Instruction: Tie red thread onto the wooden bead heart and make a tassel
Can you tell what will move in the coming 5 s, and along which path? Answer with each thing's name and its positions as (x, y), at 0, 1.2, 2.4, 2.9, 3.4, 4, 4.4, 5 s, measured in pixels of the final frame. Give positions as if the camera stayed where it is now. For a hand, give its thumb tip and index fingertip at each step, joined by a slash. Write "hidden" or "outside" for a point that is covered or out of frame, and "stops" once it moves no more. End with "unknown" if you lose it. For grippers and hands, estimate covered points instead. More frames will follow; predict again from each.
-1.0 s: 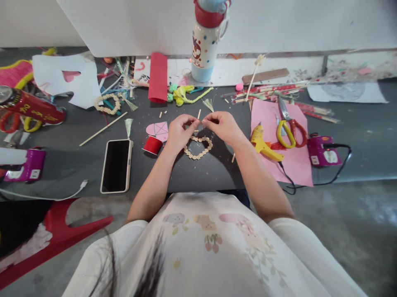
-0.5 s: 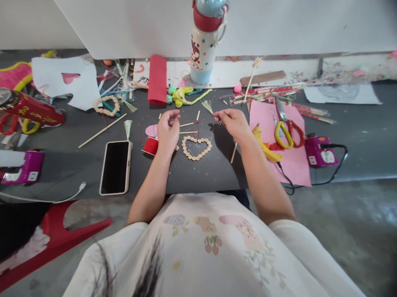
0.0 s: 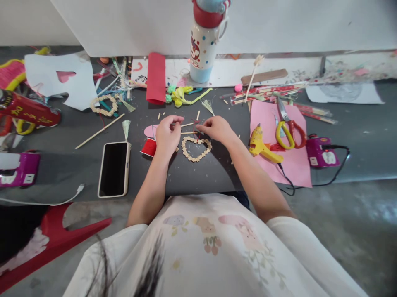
piece of red thread: (197, 129) (197, 128) (197, 137) (199, 140) (203, 141) (192, 135) (188, 137) (188, 137)
left hand: (177, 124)/(183, 120) (183, 127)/(190, 121) (190, 140)/(194, 135) (192, 144)/(194, 142) (194, 148)/(194, 147) (188, 145)/(188, 144) (183, 146)/(186, 144) (177, 161)/(179, 155)
right hand: (196, 127)/(203, 134) (198, 120)/(200, 123) (199, 126)/(200, 130) (200, 130)/(201, 134) (208, 128)/(213, 134) (195, 125)/(200, 130) (207, 121)/(206, 126) (208, 151)/(204, 151)

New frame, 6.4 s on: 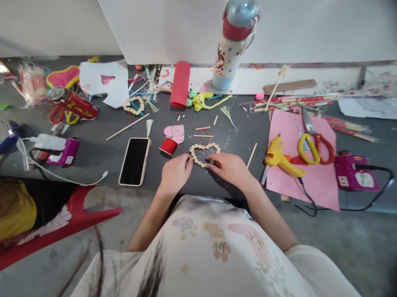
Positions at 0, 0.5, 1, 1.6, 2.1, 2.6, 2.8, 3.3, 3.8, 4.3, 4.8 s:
left hand: (191, 159)/(191, 162) (191, 160)/(191, 161) (190, 160)/(192, 161) (192, 161)/(193, 163) (191, 160)/(193, 162) (195, 150)/(193, 150) (201, 149)/(198, 143) (205, 146)/(203, 145) (204, 146)/(204, 145) (198, 150)/(199, 147) (196, 156)/(198, 153)
right hand: (208, 165)/(207, 162) (207, 165)/(206, 165) (208, 162)/(210, 166) (216, 159)/(216, 162) (220, 160)/(213, 158) (219, 153)/(212, 150) (216, 134)/(211, 131) (211, 127)/(208, 126) (211, 124)/(208, 124) (220, 124)/(218, 123) (223, 149)/(222, 151)

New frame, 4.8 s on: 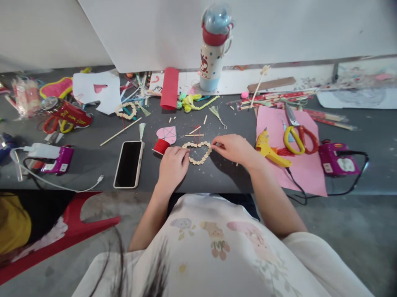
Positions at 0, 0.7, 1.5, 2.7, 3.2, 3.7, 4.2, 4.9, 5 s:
pale green tassel with loop: hidden hidden hidden hidden hidden hidden hidden (268, 108) (275, 119)
left hand: (187, 154)/(190, 152) (189, 152)/(191, 152) (191, 154)/(193, 154) (240, 155)/(239, 156) (247, 156)/(244, 157) (248, 153)/(244, 154) (229, 148)/(228, 148) (241, 147)/(241, 149) (255, 148)/(255, 151)
right hand: (213, 146)/(213, 148) (209, 153)/(214, 158) (211, 154)/(215, 159) (278, 170)/(277, 177) (280, 162)/(280, 155) (287, 141)/(287, 140) (262, 98)/(259, 99) (274, 109)/(271, 111) (278, 117)/(275, 120)

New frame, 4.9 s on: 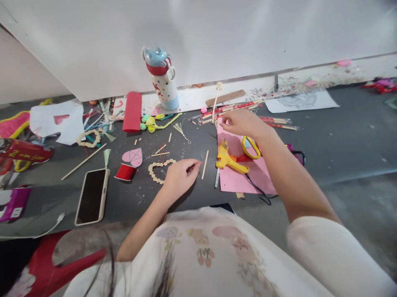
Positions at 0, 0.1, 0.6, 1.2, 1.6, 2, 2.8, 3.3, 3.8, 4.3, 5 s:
wooden bead heart: (162, 171) (162, 171) (162, 171) (162, 171) (162, 171) (162, 171) (162, 171) (164, 173) (167, 170) (169, 171) (157, 180)
pale green tassel with loop: (221, 123) (225, 134) (206, 158) (179, 207) (172, 216) (163, 213) (163, 213) (152, 209) (149, 196) (150, 195) (142, 205)
left hand: (197, 165)/(200, 165) (209, 164)/(212, 166) (212, 161)/(213, 160) (174, 192)/(177, 192) (168, 202)/(172, 202) (161, 201)/(164, 187) (162, 208)/(165, 206) (148, 206)/(153, 203) (148, 177)/(150, 168) (149, 173)/(152, 168) (141, 191)/(142, 181)
right hand: (225, 124)/(225, 126) (226, 132)/(226, 134) (214, 165)/(215, 165) (187, 212)/(186, 212) (177, 220)/(178, 221) (170, 208)/(166, 199) (163, 206)/(165, 207) (168, 184)/(169, 184) (161, 167)/(160, 162) (161, 167)/(162, 163) (141, 188)/(145, 183)

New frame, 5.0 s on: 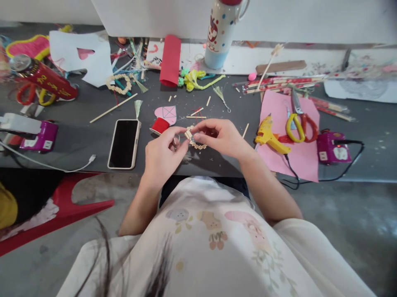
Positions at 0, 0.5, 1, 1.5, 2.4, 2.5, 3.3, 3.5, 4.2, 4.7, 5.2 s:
wooden bead heart: (196, 138) (202, 139) (212, 139) (212, 137) (214, 135) (214, 135) (204, 136) stops
pale green tassel with loop: (185, 157) (203, 154) (215, 156) (212, 155) (208, 152) (207, 152) (204, 151) (202, 150) stops
left hand: (187, 142)/(187, 133) (201, 141)/(195, 116) (215, 144)/(212, 118) (214, 145)/(214, 128) (213, 134)/(212, 133) (213, 134)/(213, 133) (208, 137)/(207, 138) (207, 137)/(205, 139) (204, 135)/(203, 140) stops
right hand: (193, 136)/(190, 135) (212, 138)/(211, 132) (226, 146)/(220, 139) (223, 144)/(220, 138) (230, 124)/(223, 125) (230, 124)/(223, 125) (218, 127)/(213, 129) (216, 128)/(211, 129) (208, 134)/(206, 131) (212, 129)/(210, 127) (212, 129)/(212, 125)

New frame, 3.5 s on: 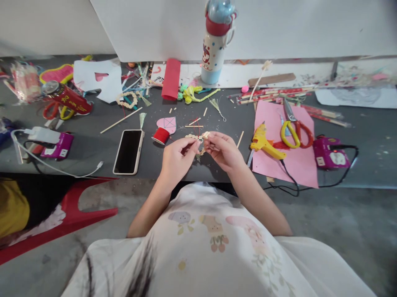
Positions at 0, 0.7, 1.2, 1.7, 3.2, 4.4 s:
wooden bead heart: (198, 143) (197, 142) (199, 140) (199, 141) (206, 138) (198, 141)
pale green tassel with loop: (197, 156) (196, 156) (198, 153) (197, 155) (205, 152) (198, 158)
left hand: (200, 144)/(200, 146) (199, 143)/(199, 147) (201, 140)/(201, 145) (200, 140)/(200, 144) (206, 137)/(205, 141) (201, 144)/(203, 147)
right hand: (208, 135)/(205, 137) (202, 141)/(200, 138) (205, 136)/(204, 135) (206, 137)/(205, 133) (215, 128)/(212, 128) (207, 137)/(205, 138)

